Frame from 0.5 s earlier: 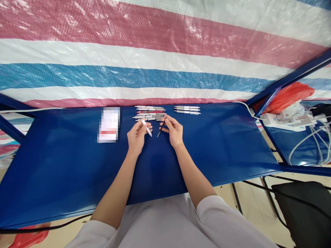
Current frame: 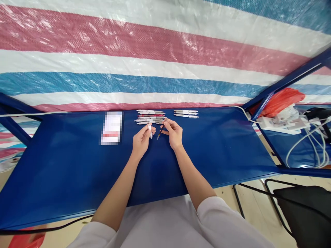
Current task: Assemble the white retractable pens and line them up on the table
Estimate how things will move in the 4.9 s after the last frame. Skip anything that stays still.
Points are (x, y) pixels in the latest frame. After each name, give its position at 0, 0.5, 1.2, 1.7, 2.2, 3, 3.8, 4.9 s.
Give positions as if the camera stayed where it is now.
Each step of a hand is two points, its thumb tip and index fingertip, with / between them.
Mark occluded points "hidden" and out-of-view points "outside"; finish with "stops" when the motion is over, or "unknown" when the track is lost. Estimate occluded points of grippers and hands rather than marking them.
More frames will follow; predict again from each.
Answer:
white retractable pen barrel: (151, 130) (156, 135) (156, 135) (156, 134) (154, 135) (149, 135) stops
thin dark ink refill: (161, 130) (165, 120) (158, 127) (157, 127) (157, 126) (150, 124) stops
gray pen grip and tip section: (159, 123) (159, 123) (159, 123) (159, 123) (159, 123) (159, 123) (161, 126) (166, 130)
left hand: (151, 130)/(152, 124) (159, 133)/(161, 128) (158, 134)/(161, 130) (158, 134)/(160, 129) (156, 133)/(157, 128) (151, 131)/(150, 126) stops
right hand: (165, 122)/(164, 120) (172, 110)/(170, 106) (160, 121)/(160, 120) (160, 123)/(159, 121) (158, 123)/(158, 119) (164, 124)/(160, 123) (163, 125)/(159, 126) (166, 126)/(168, 123)

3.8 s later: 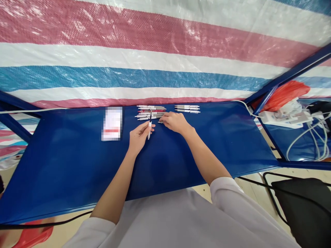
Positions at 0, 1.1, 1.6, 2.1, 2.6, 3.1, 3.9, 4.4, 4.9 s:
white retractable pen barrel: (149, 130) (151, 130) (152, 131) (154, 128) (156, 131) (158, 132) (161, 131) (161, 134) (162, 134)
thin dark ink refill: (151, 119) (151, 118) (152, 119) (156, 121) (162, 124) (164, 126) hidden hidden hidden
gray pen grip and tip section: (162, 122) (168, 125) (168, 125) (169, 122) (175, 115) (173, 118) (168, 125) (167, 128) (168, 128)
left hand: (151, 127)/(151, 121) (153, 127)/(152, 121) (154, 127)/(153, 122) (156, 129)/(155, 124) (158, 132)/(158, 127) (160, 133)/(161, 128) (162, 133)/(164, 128) (163, 136)/(165, 131) (164, 136)/(166, 132)
right hand: (164, 121)/(160, 122) (167, 122)/(169, 119) (168, 122)/(168, 118) (169, 118)/(171, 117) (179, 110)/(181, 108) (178, 112)/(180, 110) (169, 121)/(172, 119) (170, 122)/(170, 121) (170, 121)/(175, 123)

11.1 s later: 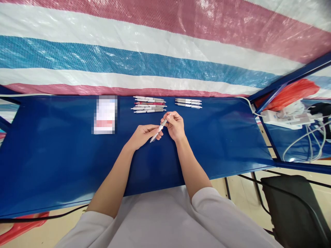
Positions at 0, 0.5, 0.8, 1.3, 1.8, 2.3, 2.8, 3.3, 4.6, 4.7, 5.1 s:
white retractable pen barrel: (157, 132) (157, 131) (157, 130) (159, 127) (158, 128) (153, 120) (159, 118) (165, 114) (177, 119) stops
gray pen grip and tip section: (164, 122) (164, 121) (165, 121) (165, 121) (164, 118) (136, 108) (141, 114) (150, 116) (164, 120) stops
left hand: (160, 130)/(163, 131) (160, 128)/(162, 131) (160, 128)/(162, 129) (159, 127)/(161, 126) (161, 126)/(162, 123) (150, 116)/(148, 115) (144, 115)/(145, 116) (146, 117)/(150, 117) (156, 131)/(155, 119) stops
right hand: (167, 116)/(168, 115) (167, 114)/(165, 112) (167, 115)/(167, 115) (167, 115)/(168, 115) (165, 112)/(165, 110) (171, 116)/(168, 113) (162, 122)/(164, 118) (174, 111)/(171, 111) (192, 115)/(188, 120) (191, 115)/(188, 120) (190, 117)/(187, 122)

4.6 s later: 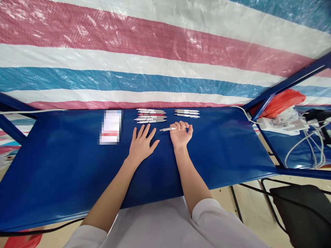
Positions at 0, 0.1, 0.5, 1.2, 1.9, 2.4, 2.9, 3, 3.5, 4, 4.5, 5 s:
left hand: (158, 141)/(156, 129) (158, 141)/(156, 129) (158, 141)/(156, 129) (158, 141)/(156, 129) (158, 141)/(157, 129) (158, 140)/(156, 129) (158, 140)/(156, 129) (158, 140)/(156, 129) (158, 140)/(156, 129) (158, 141)/(157, 129) (158, 139)/(156, 128) (162, 137)/(164, 135)

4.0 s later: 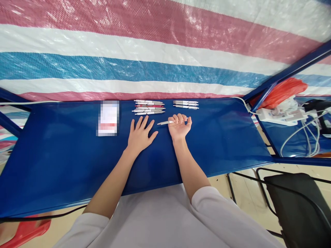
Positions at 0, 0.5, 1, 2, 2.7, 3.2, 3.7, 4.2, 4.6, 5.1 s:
white retractable pen barrel: (175, 121) (175, 121) (176, 123) (170, 124) (188, 110) (188, 109) (188, 108) stops
gray pen grip and tip section: (162, 123) (161, 124) (163, 125) (161, 124) (177, 109) stops
left hand: (156, 132)/(155, 121) (155, 130)/(154, 120) (160, 128)/(162, 125) (160, 126)/(161, 123) (161, 129)/(159, 119) unknown
right hand: (190, 116)/(185, 122) (193, 115)/(184, 122) (189, 115)/(184, 122) (167, 127)/(161, 125) (183, 111)/(179, 109) (184, 110)/(180, 108) (185, 109)/(180, 108) (181, 111)/(176, 108) (164, 123)/(162, 118) (157, 130)/(156, 122)

